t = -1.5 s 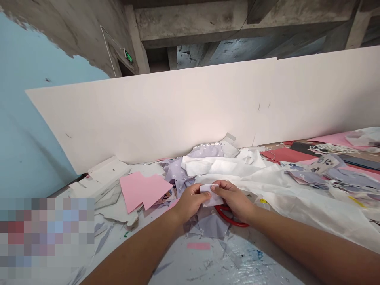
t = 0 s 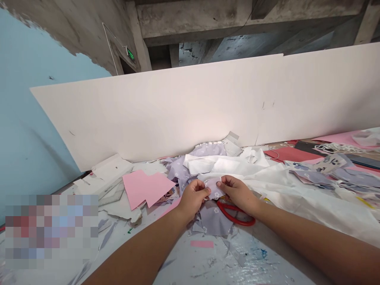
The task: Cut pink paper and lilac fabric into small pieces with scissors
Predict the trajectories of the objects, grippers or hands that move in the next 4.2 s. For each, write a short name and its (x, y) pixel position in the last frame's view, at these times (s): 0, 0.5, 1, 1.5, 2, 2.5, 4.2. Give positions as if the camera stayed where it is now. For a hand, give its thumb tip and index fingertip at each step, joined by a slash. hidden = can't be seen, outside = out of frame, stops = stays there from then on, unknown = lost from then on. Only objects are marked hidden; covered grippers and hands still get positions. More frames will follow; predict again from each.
red and yellow handled scissors: (229, 209) (229, 209) (224, 202) (226, 189) (233, 164) (224, 180) (221, 184)
small lilac floral fabric piece: (213, 188) (211, 192) (199, 183) (180, 165) (181, 162) (182, 161) hidden
left hand: (211, 187)/(206, 189) (217, 192)/(216, 187) (203, 179)/(200, 177) (184, 162)/(181, 162) (184, 160)/(183, 160) (185, 159)/(184, 161) unknown
right hand: (218, 182)/(220, 188) (214, 186)/(217, 191) (226, 206)/(232, 201) (230, 195)/(233, 196) (224, 171)/(224, 172) (220, 193)/(227, 190) (217, 195)/(229, 195)

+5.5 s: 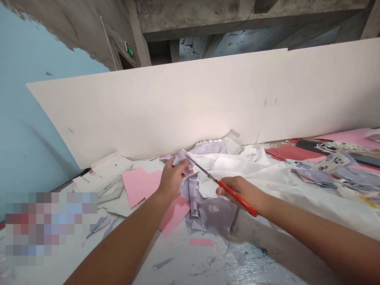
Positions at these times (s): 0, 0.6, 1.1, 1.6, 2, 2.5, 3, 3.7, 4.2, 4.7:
red and yellow handled scissors: (220, 183) (217, 184) (219, 184) (219, 183) (219, 183) (219, 183) (218, 183) (218, 183) (221, 178) (225, 198)
small lilac floral fabric piece: (183, 161) (181, 160) (183, 161) (190, 166) (190, 166) (193, 167) (193, 168) (193, 168) (192, 169) (206, 184)
left hand: (188, 160)/(185, 160) (186, 159)/(184, 160) (187, 161)/(185, 162) (197, 166)/(196, 166) (196, 166)/(195, 165) (198, 166)/(197, 165) (194, 164)/(196, 165) (194, 164)/(195, 166) (193, 163)/(192, 163) (208, 179)/(208, 179)
right hand: (215, 191)/(226, 196) (216, 198)/(223, 194) (216, 197)/(216, 193) (219, 189)/(215, 193) (218, 192)/(216, 195) (214, 189)/(221, 197) (214, 190)/(226, 198) (213, 192)/(226, 197) (216, 185)/(227, 191) (218, 181)/(215, 179)

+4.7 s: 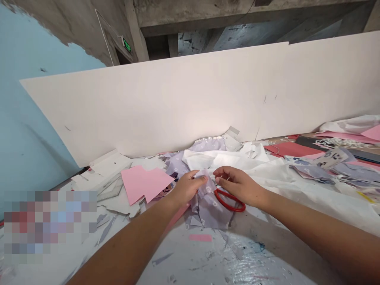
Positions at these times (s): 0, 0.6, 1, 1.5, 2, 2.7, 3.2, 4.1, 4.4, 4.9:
red and yellow handled scissors: (223, 195) (223, 198) (226, 185) (224, 171) (222, 181) stops
small lilac floral fabric piece: (204, 181) (208, 189) (207, 186) (198, 179) (199, 180) stops
left hand: (207, 176)/(207, 176) (212, 185)/(212, 188) (209, 182)/(208, 183) (200, 174)/(199, 175) (202, 175)/(201, 177) stops
right hand: (217, 178)/(214, 176) (221, 190)/(223, 189) (229, 190)/(232, 190) (219, 178)/(221, 178) (219, 192)/(221, 185) (218, 194)/(221, 190) (218, 193)/(222, 190) (218, 193)/(225, 191) stops

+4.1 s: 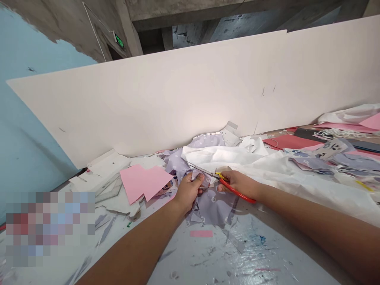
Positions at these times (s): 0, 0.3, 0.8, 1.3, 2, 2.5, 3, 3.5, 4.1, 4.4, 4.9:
red and yellow handled scissors: (221, 179) (221, 179) (221, 179) (221, 179) (222, 171) (224, 173) (222, 177) stops
right hand: (218, 189)/(225, 186) (218, 188)/(224, 185) (218, 188)/(227, 186) (218, 188)/(228, 187) (218, 179)/(225, 181) (223, 189)/(229, 179) (219, 189)/(225, 185) (220, 190)/(225, 183) (220, 188)/(229, 185) stops

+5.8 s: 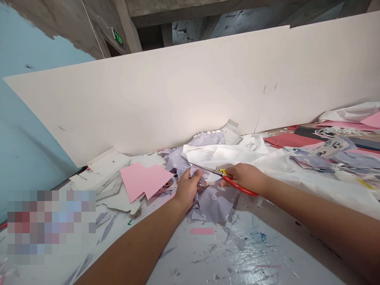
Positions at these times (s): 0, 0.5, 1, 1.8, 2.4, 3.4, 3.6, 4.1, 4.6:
small lilac floral fabric piece: (198, 175) (197, 174) (207, 178) (211, 179) (197, 162) (173, 199) (171, 203) (165, 201) (180, 199)
small pink paper rectangle: hidden hidden hidden hidden (171, 212) (171, 212) (171, 212) (162, 211) (175, 187)
left hand: (202, 169)/(202, 172) (201, 169)/(201, 171) (212, 177)/(212, 177) (206, 181)/(206, 181) (184, 160)/(186, 162) (156, 205)/(164, 207) (155, 212)/(163, 213) (149, 203)/(154, 203) (174, 199)/(175, 194)
right hand: (220, 182)/(235, 184) (223, 177)/(233, 179) (214, 181)/(216, 185) (212, 182)/(220, 184) (216, 174)/(219, 181) (213, 183)/(215, 187) (205, 190)/(201, 187) (178, 193)/(182, 193) (189, 195)/(190, 191)

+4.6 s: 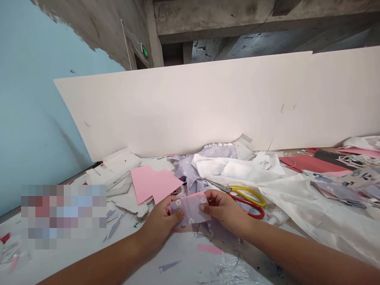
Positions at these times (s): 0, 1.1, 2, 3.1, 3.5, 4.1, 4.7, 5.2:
small lilac floral fabric piece: (190, 210) (191, 208) (190, 209) (190, 259) (173, 259) (177, 249) (181, 223) (180, 238)
small pink paper rectangle: (192, 196) (190, 196) (189, 198) (200, 192) (189, 208) (187, 219) (190, 221) (189, 257)
left hand: (185, 209)/(184, 203) (183, 207)/(184, 209) (181, 206)/(184, 201) (178, 253)/(181, 251) (161, 261)/(164, 259) (170, 236)/(174, 234) (175, 211)/(173, 212) (169, 220)/(164, 213)
right hand: (200, 207)/(201, 202) (202, 196)/(206, 204) (200, 202)/(205, 205) (210, 186)/(213, 188) (199, 204)/(208, 203) (195, 237)/(191, 223) (191, 227)/(197, 224) (195, 222)/(205, 224)

